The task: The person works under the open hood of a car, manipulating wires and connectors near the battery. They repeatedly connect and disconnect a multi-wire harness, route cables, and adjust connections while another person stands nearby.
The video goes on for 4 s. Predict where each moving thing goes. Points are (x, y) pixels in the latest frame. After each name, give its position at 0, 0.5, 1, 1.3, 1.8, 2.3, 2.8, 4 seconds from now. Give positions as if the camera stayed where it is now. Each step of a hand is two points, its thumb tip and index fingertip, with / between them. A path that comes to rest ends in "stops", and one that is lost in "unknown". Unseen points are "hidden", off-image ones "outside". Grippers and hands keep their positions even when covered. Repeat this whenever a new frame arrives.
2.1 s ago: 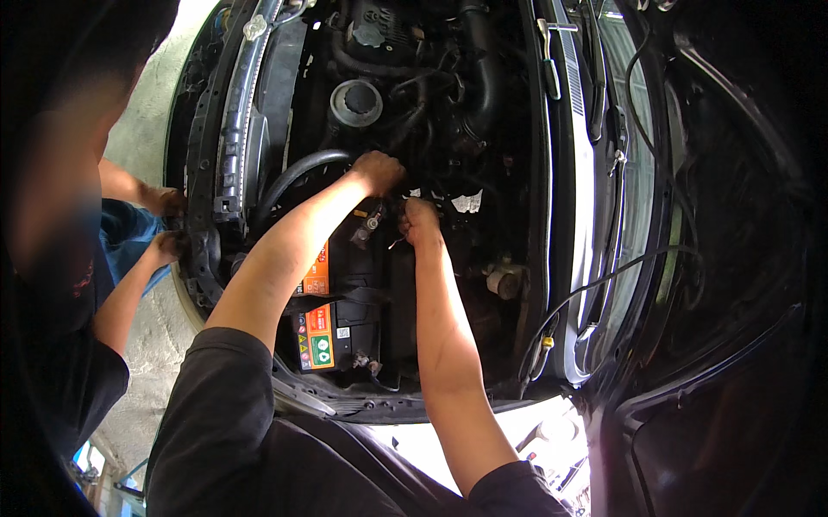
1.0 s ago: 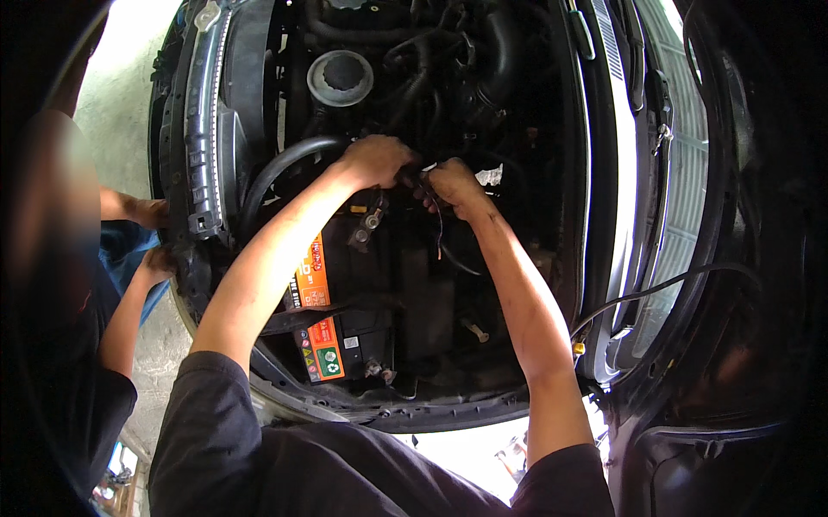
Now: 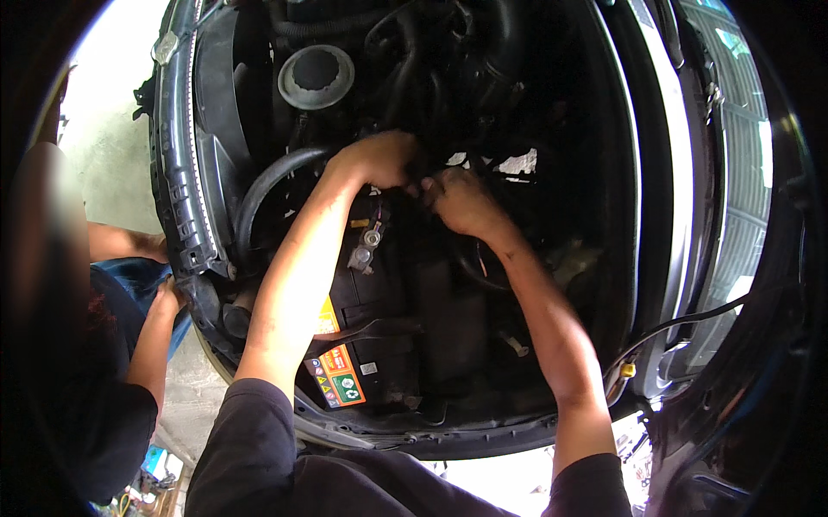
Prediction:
black wire harness with connector: (417, 176) (416, 167) (419, 163) (420, 161) (420, 166) (416, 170) (423, 163) (435, 160)
left hand: (407, 190)/(418, 173) (411, 184)/(410, 165) (414, 177)/(417, 159) (413, 177)/(416, 159) (413, 185)/(414, 164) (410, 182)/(412, 162) (421, 183)/(425, 164) (426, 183)/(437, 164)
right hand: (425, 186)/(436, 193) (412, 177)/(435, 168) (429, 169)/(438, 178) (430, 172)/(440, 170) (428, 171)/(440, 168) (424, 185)/(441, 181) (422, 178)/(441, 172) (439, 162)/(451, 157)

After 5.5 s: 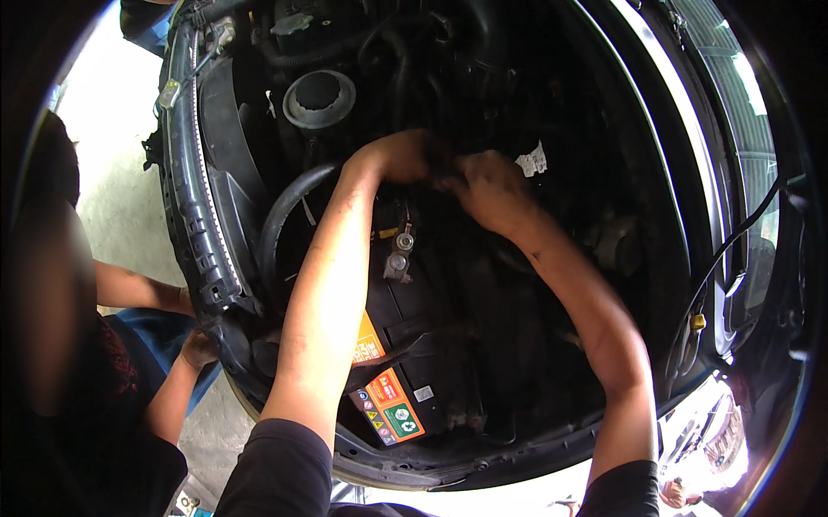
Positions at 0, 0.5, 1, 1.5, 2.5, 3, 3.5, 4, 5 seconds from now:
right hand: (444, 183)/(461, 171) (457, 168)/(464, 160) (444, 184)/(459, 174) (454, 164)/(468, 160) (458, 162)/(470, 170) (453, 169)/(465, 163) (455, 192)/(460, 183) (453, 175)/(469, 171) (456, 178)/(466, 165)

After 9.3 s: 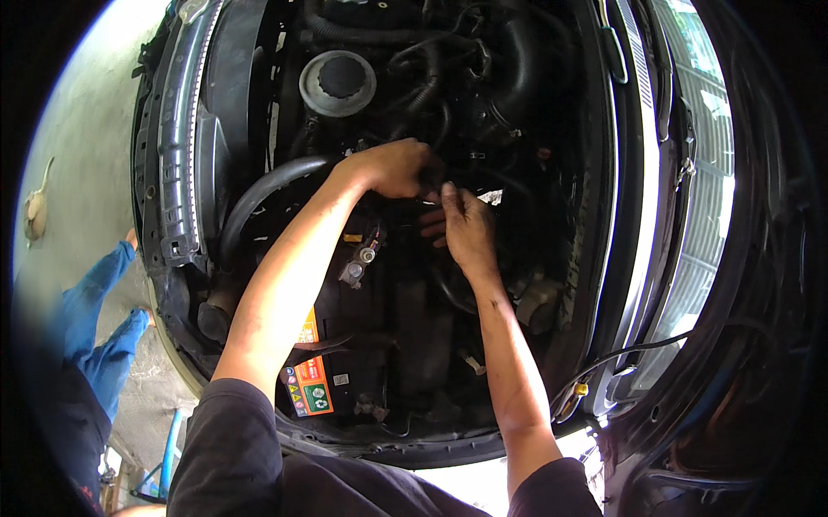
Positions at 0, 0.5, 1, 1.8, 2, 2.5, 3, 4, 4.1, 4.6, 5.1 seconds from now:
black wire harness with connector: (437, 189) (441, 193) (437, 192) (436, 192) (438, 190) (439, 197) (441, 197) (441, 196) (440, 193) (421, 199) (428, 199)
left hand: (430, 197)/(439, 180) (428, 196)/(437, 182) (419, 196)/(431, 185) (419, 202)/(431, 191) (419, 201)/(432, 187) (423, 195)/(439, 185) (429, 197)/(438, 187) (435, 202)/(437, 190) (431, 201)/(433, 189) (416, 199)/(419, 189) (422, 201)/(422, 187)
right hand: (435, 194)/(434, 202) (448, 198)/(440, 212) (425, 212)/(430, 223) (423, 211)/(432, 215) (436, 201)/(445, 207) (448, 214)/(439, 221) (446, 208)/(440, 215) (447, 203)/(444, 205) (442, 206)/(439, 209) (413, 214)/(426, 208) (433, 215)/(436, 209)

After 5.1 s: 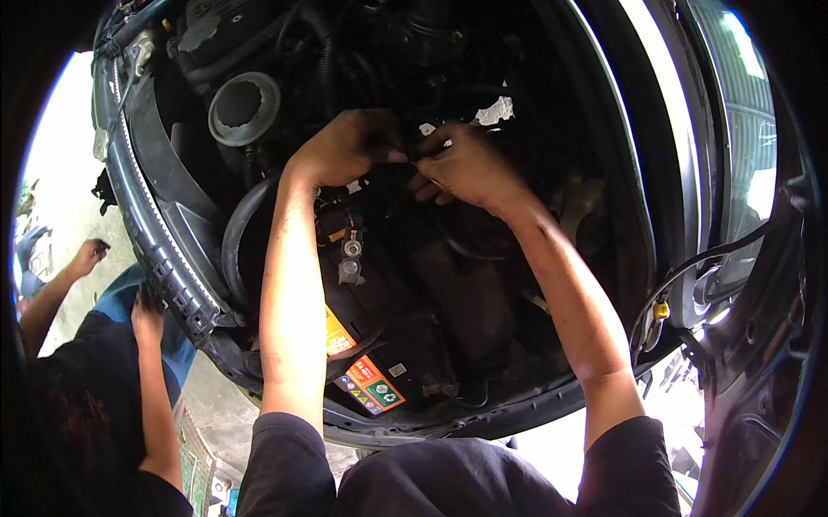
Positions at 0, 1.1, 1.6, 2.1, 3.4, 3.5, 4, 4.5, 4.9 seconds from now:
black wire harness with connector: (406, 154) (413, 153) (415, 148) (427, 142) (414, 155) (416, 154) (416, 142) (376, 164) (369, 175)
left hand: (400, 160)/(394, 146) (397, 159)/(409, 148) (412, 156)/(423, 147) (419, 154)/(430, 135) (413, 175)/(420, 151) (414, 176)/(417, 153) (416, 143)/(411, 123) (388, 166)/(376, 170) (380, 178)/(363, 183)
right hand: (419, 168)/(424, 158) (416, 165)/(426, 173) (417, 165)/(427, 156) (432, 146)/(432, 155) (425, 160)/(431, 158) (424, 158)/(430, 152) (425, 149)/(427, 158) (379, 150)/(382, 154) (372, 160)/(375, 166)

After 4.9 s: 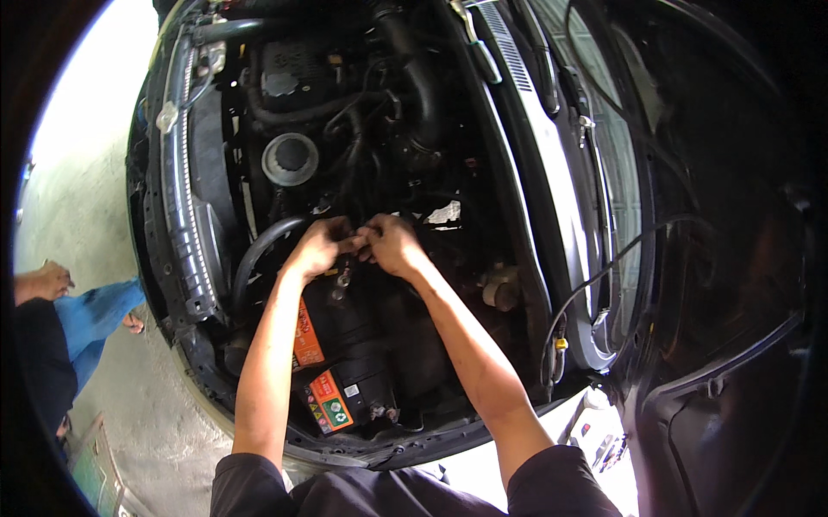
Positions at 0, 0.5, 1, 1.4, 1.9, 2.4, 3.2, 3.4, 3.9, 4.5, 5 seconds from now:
black wire harness with connector: (356, 238) (358, 235) (355, 244) (354, 234) (360, 234) (364, 231) (364, 228) (355, 227) (353, 225) (336, 222) (327, 220)
left hand: (363, 241)/(349, 243) (363, 238)/(347, 243) (361, 249)/(349, 247) (361, 233)/(351, 237) (362, 229)/(358, 236) (373, 229)/(368, 230) (369, 224)/(366, 231) (361, 224)/(356, 220) (366, 225)/(361, 227) (330, 200)/(340, 212) (325, 213)/(333, 233)
right hand: (361, 227)/(361, 233) (362, 231)/(365, 232) (362, 240)/(373, 252) (361, 227)/(356, 238) (366, 235)/(366, 236) (365, 239)/(372, 220) (369, 232)/(373, 229) (356, 234)/(370, 230) (350, 311)/(354, 295) (335, 344)/(337, 328) (364, 276)/(363, 260)

